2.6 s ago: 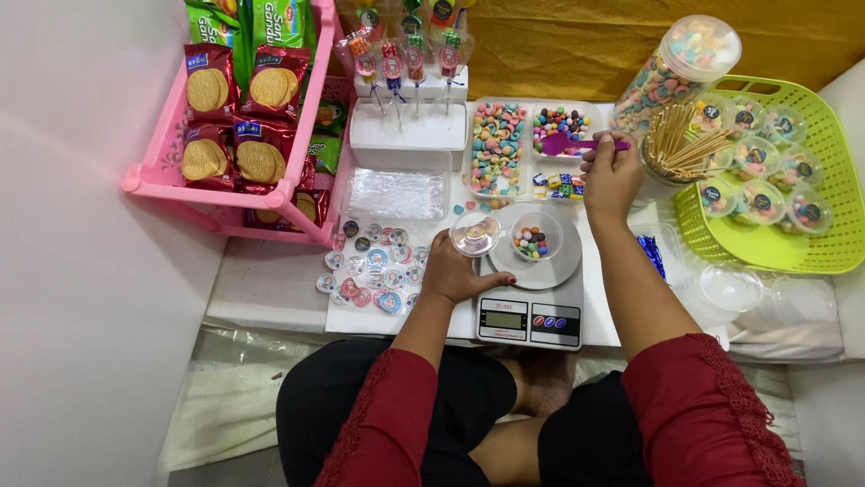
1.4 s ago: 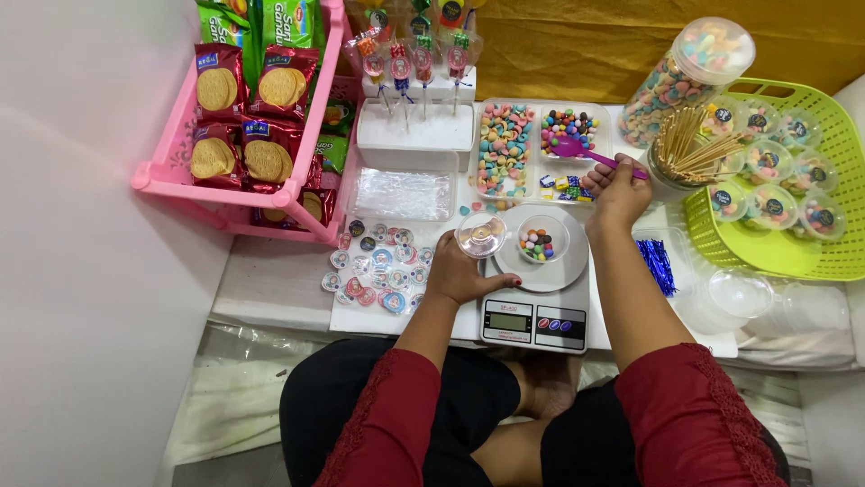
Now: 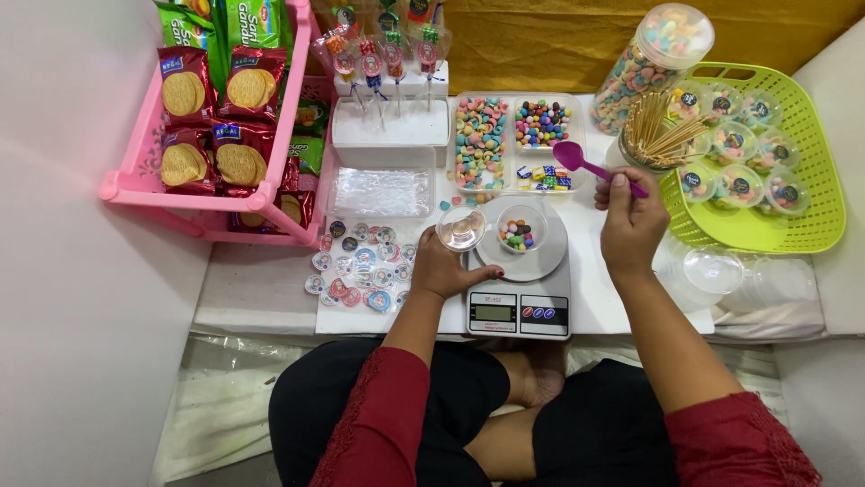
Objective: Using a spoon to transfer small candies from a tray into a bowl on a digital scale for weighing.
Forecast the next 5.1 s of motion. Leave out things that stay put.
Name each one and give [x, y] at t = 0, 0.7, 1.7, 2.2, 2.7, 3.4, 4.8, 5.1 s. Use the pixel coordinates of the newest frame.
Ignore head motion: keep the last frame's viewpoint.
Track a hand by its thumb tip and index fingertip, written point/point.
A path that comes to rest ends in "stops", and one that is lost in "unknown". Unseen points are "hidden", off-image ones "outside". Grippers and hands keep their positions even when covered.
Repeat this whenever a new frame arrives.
purple plastic spoon: [596, 169] [556, 141] [592, 181] [601, 223] [601, 185] [559, 125] [601, 191] [578, 217]
right hand: [623, 176]/[613, 175] [585, 145]/[577, 140] [641, 185]/[629, 181] [647, 216]/[633, 218] [652, 198]/[639, 193] [582, 128]/[577, 123] [654, 182]/[644, 182] [614, 204]/[603, 208]

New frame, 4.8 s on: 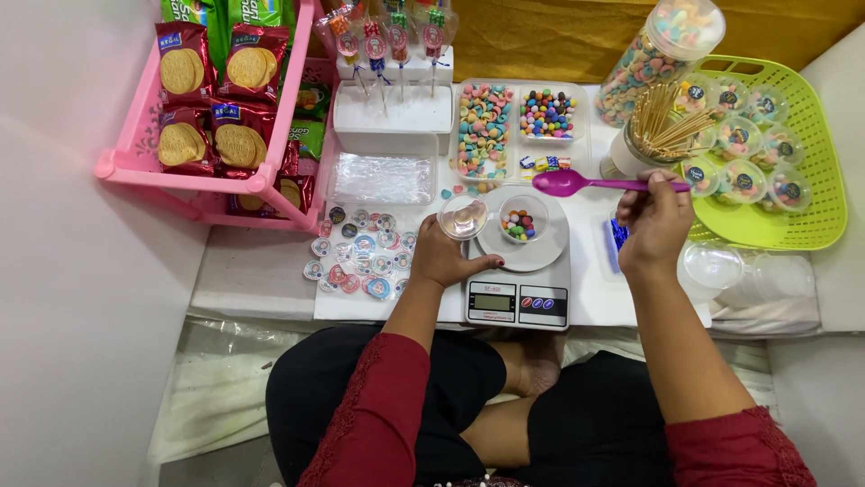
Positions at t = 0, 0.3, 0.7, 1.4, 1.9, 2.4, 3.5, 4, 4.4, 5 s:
purple plastic spoon: [603, 184] [579, 209] [603, 155] [555, 111] [550, 119] [560, 130] [581, 207] [595, 145] [565, 128] [550, 121]
right hand: [657, 176]/[647, 176] [616, 198]/[605, 201] [642, 162]/[632, 157] [579, 113]/[572, 109] [571, 123]/[565, 120] [588, 134]/[581, 128] [615, 193]/[605, 198] [630, 148]/[620, 145] [592, 121]/[585, 121] [571, 113]/[562, 116]

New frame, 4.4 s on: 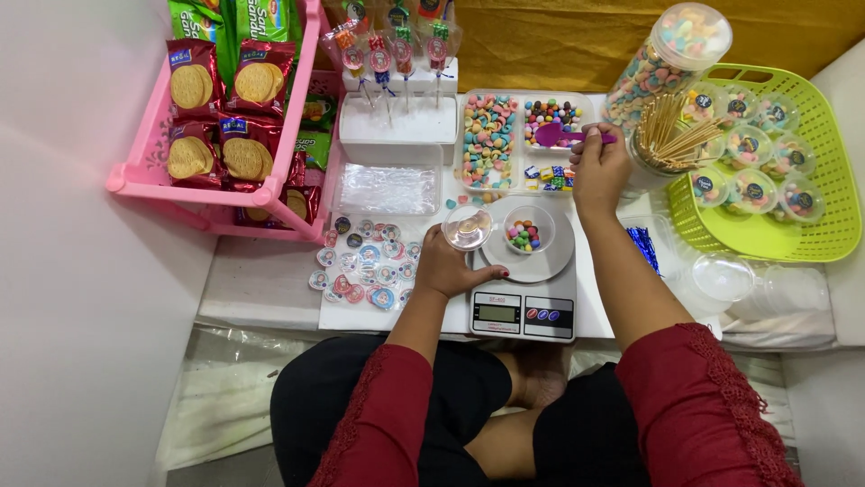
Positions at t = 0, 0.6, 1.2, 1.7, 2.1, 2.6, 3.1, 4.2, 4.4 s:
purple plastic spoon: [570, 137] [556, 130] [577, 139] [603, 153] [571, 140] [578, 144] [591, 161] [599, 157] [586, 138]
right hand: [598, 129]/[590, 130] [577, 121]/[568, 125] [612, 148]/[606, 144] [644, 160]/[634, 155] [599, 137]/[592, 136] [612, 148]/[606, 145] [636, 169]/[627, 165] [625, 156]/[616, 155] [601, 132]/[596, 133]

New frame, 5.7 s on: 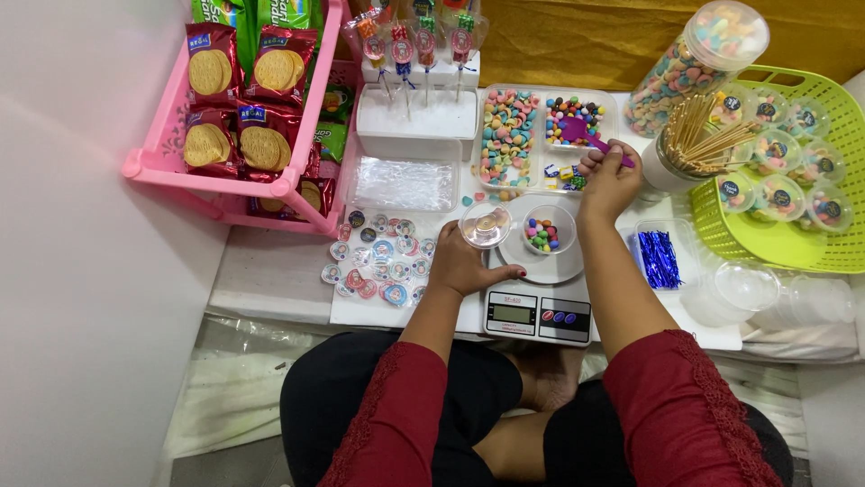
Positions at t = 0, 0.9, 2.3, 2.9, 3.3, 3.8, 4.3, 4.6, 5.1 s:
purple plastic spoon: [593, 141] [637, 211] [611, 147] [636, 179] [627, 214] [627, 150] [607, 137] [606, 144] [626, 178]
right hand: [619, 147]/[616, 142] [692, 207]/[679, 207] [642, 158]/[636, 153] [691, 178]/[680, 177] [665, 202]/[651, 206] [652, 150]/[642, 148] [634, 140]/[631, 137] [640, 159]/[633, 154] [679, 178]/[669, 175]

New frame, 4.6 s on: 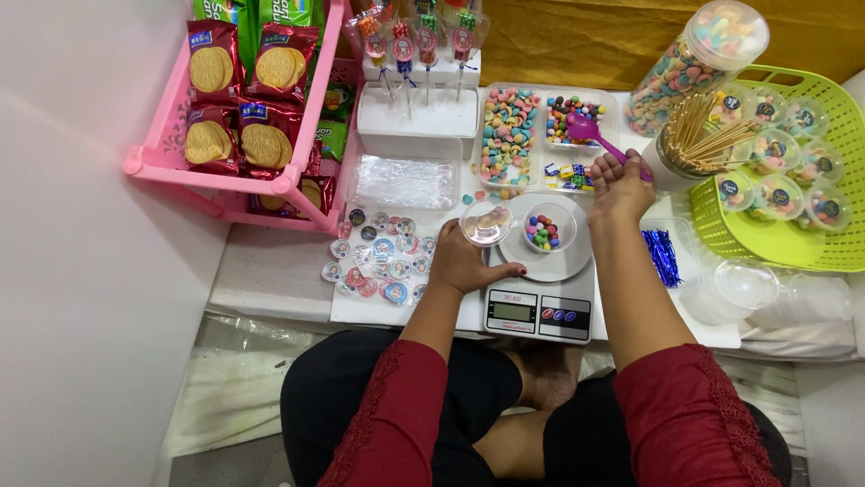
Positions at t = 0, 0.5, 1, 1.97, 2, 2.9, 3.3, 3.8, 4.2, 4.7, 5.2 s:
purple plastic spoon: [604, 143] [624, 177] [624, 215] [609, 139] [609, 140] [623, 165] [624, 205] [621, 148] [598, 134] [596, 140] [599, 149]
right hand: [638, 158]/[631, 153] [676, 177]/[667, 175] [652, 191]/[640, 200] [638, 138]/[631, 136] [639, 140]/[632, 139] [672, 165]/[662, 164] [656, 186]/[644, 193] [644, 150]/[634, 148] [626, 131]/[618, 130] [625, 146]/[622, 143] [629, 157]/[622, 151]

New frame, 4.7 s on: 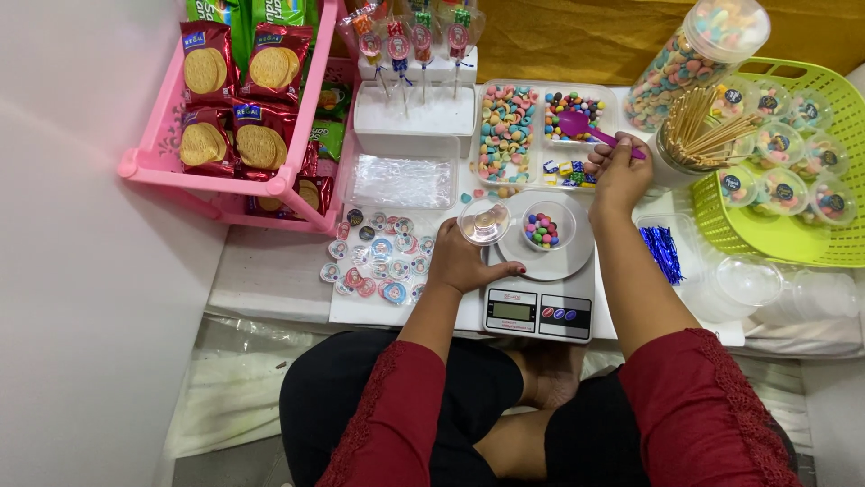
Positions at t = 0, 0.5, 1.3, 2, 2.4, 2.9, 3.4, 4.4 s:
purple plastic spoon: [597, 134] [600, 143] [634, 198] [617, 134] [593, 130] [607, 147] [598, 219] [622, 167]
right hand: [627, 140]/[623, 136] [631, 151]/[624, 145] [687, 184]/[676, 185] [645, 130]/[635, 127] [621, 131]/[613, 127] [641, 161]/[633, 154] [642, 234]/[631, 228] [649, 179]/[642, 174]

